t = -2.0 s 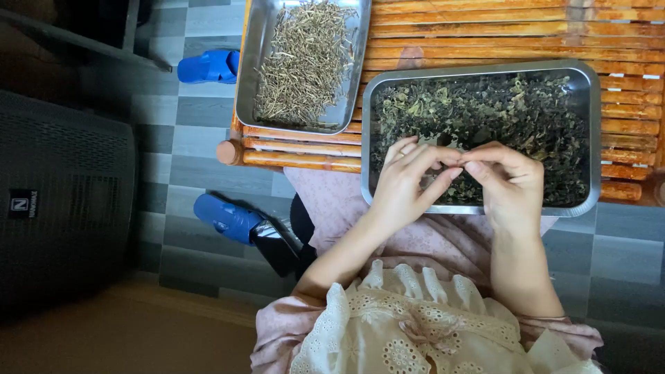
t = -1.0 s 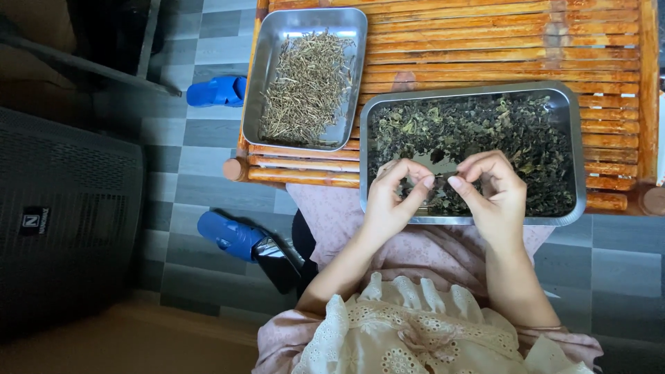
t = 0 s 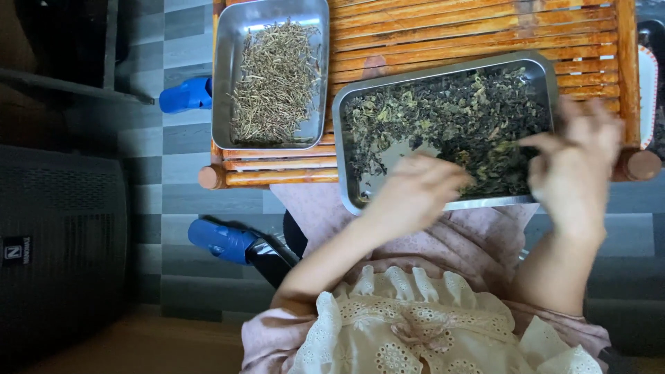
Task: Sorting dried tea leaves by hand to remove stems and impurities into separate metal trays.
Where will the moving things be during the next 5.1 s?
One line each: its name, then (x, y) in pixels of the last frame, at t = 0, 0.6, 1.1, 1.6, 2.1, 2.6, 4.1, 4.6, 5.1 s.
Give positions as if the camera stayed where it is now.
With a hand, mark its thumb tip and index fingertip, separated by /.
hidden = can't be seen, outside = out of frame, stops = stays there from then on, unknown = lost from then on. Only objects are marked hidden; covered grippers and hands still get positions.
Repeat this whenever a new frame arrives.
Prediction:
large metal tray of tea leaves: (447, 133) (461, 118) (447, 182) (419, 197) (408, 197) stops
left hand: (455, 187)/(472, 181) (470, 173)/(476, 145) (447, 214)/(447, 164) (380, 180)/(385, 155) (388, 182)/(394, 163) (385, 164)/(387, 145) (397, 154)/(400, 130) (405, 157)/(406, 136) (383, 149)/(389, 134)
right hand: (539, 157)/(524, 141) (563, 149)/(564, 129) (525, 116)/(502, 104) (454, 110)/(425, 115) (428, 187)/(407, 169) (417, 162)/(397, 129) (474, 120)/(465, 111) (471, 123)/(466, 112) (464, 106)/(470, 106)

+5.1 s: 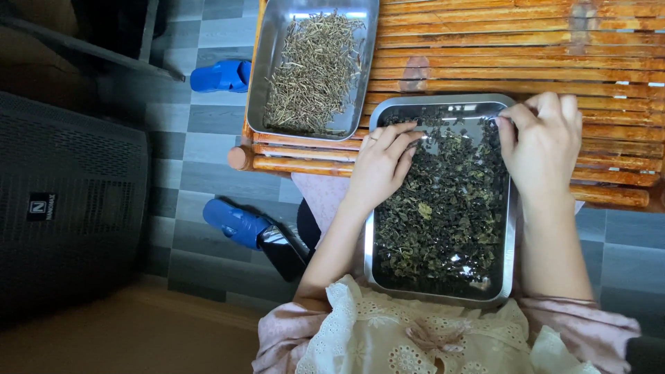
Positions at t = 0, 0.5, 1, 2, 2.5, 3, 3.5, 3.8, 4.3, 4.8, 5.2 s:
left hand: (412, 149)/(420, 135) (405, 147)/(417, 136) (412, 151)/(422, 141) (389, 150)/(402, 140) (387, 151)/(399, 142) (418, 162)/(424, 148) (389, 156)/(402, 141) (378, 164)/(387, 148) (374, 172)/(376, 152) stops
right hand: (499, 117)/(505, 117) (474, 148)/(476, 135) (466, 141)/(449, 120) (460, 155)/(450, 145) (459, 154)/(462, 150) (458, 162)/(458, 152) (439, 191)/(416, 173) (460, 174)/(448, 150) (435, 192)/(431, 173) (430, 192)/(422, 168) (415, 129)/(418, 124)

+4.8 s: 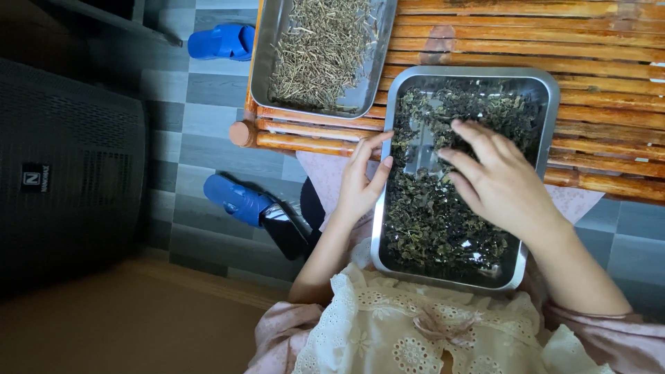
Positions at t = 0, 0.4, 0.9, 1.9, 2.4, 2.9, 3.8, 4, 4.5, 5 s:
left hand: (390, 158)/(392, 134) (392, 158)/(395, 133) (393, 157)/(396, 132) (393, 126)/(403, 128) (403, 159)/(410, 153) (435, 185)/(433, 185) (432, 187)/(437, 183) (438, 181)/(439, 180) (442, 184)/(440, 185) (466, 215)/(467, 211)
right hand: (448, 180)/(441, 153) (436, 109)/(439, 105) (427, 97)/(431, 100) (482, 180)/(472, 161) (496, 192)/(493, 186) (505, 198)/(500, 193) (494, 202)/(488, 197) (494, 202)/(488, 196) (487, 207)/(482, 200) (472, 223)/(476, 209)

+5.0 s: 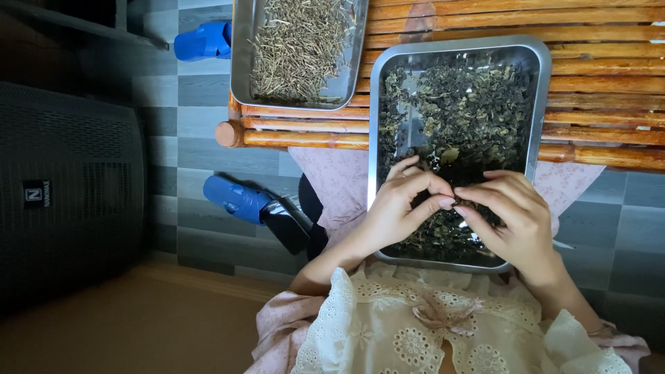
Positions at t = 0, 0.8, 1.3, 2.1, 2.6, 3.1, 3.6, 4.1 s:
small dried tea sprig: (456, 199) (461, 205) (463, 207) (462, 221) (457, 223) (458, 215) (460, 206) (459, 201)
left hand: (450, 200)/(451, 196) (455, 209)/(450, 196) (458, 212)/(461, 205) (457, 219)/(460, 227) (451, 224)/(455, 234) (449, 212)/(460, 211) (455, 212)/(457, 212) (455, 204)/(455, 199)
right hand: (457, 207)/(460, 193) (470, 200)/(468, 201) (469, 206)/(467, 206) (471, 216)/(466, 213) (465, 217)/(461, 216) (468, 208)/(465, 208) (468, 204)/(466, 205) (461, 202)/(459, 204)

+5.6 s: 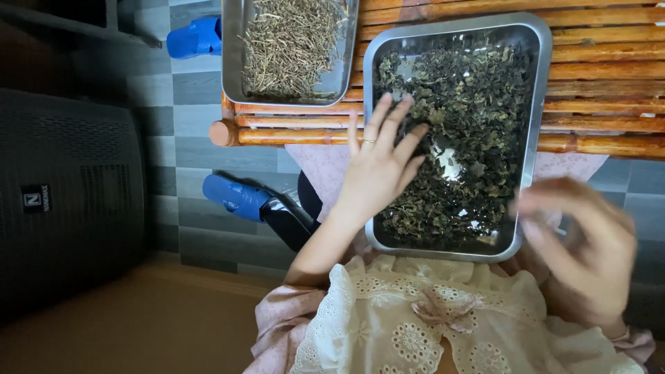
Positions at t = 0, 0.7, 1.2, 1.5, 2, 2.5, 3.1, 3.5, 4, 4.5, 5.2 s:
left hand: (425, 157)/(425, 126) (428, 180)/(435, 171) (418, 194)/(434, 189) (414, 193)/(420, 197) (417, 188)/(428, 182) (435, 177)/(435, 167) (434, 179)/(430, 170) (435, 177)/(431, 169) (442, 188)/(439, 180) (304, 72)/(297, 75) (386, 201)/(380, 169)
right hand: (526, 217)/(518, 203) (483, 181)/(466, 158) (467, 199)/(453, 184) (448, 194)/(442, 180) (459, 165)/(465, 168) (472, 166)/(468, 163) (449, 173)/(455, 174) (452, 172)/(460, 173) (461, 183)/(460, 176) (453, 191)/(455, 181) (441, 192)/(414, 162)

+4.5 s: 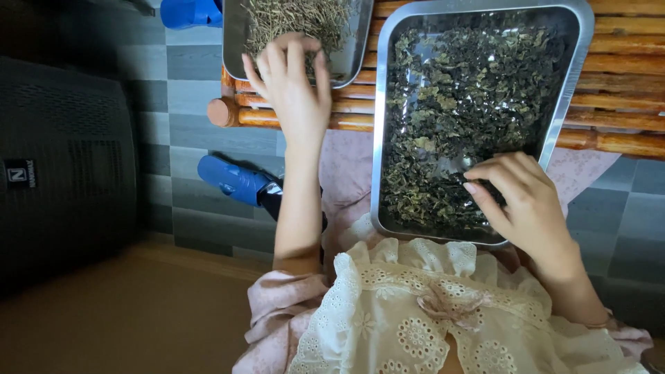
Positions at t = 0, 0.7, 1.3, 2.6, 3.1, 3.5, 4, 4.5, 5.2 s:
large metal tray of tea leaves: (476, 123) (478, 130) (468, 75) (462, 73) (465, 72) (471, 78) (479, 93) (502, 27) (499, 75)
small metal tray of stems: (298, 17) (298, 17) (298, 17) (298, 17) (298, 17) (298, 17) (298, 17) outside outside
orange bamboo table: (621, 62) (621, 62) (621, 62) outside outside outside outside stops
left hand: (317, 53)/(308, 56) (394, 195)/(389, 160) (355, 155)/(358, 131) (364, 140)/(357, 139) (361, 138)/(357, 135) (345, 142)/(362, 132) (356, 158)/(360, 163) (273, 73)/(297, 104) (474, 71)/(486, 42)
right hand: (468, 188)/(470, 178) (453, 187)/(427, 156) (642, 146)/(659, 120) outside outside unknown

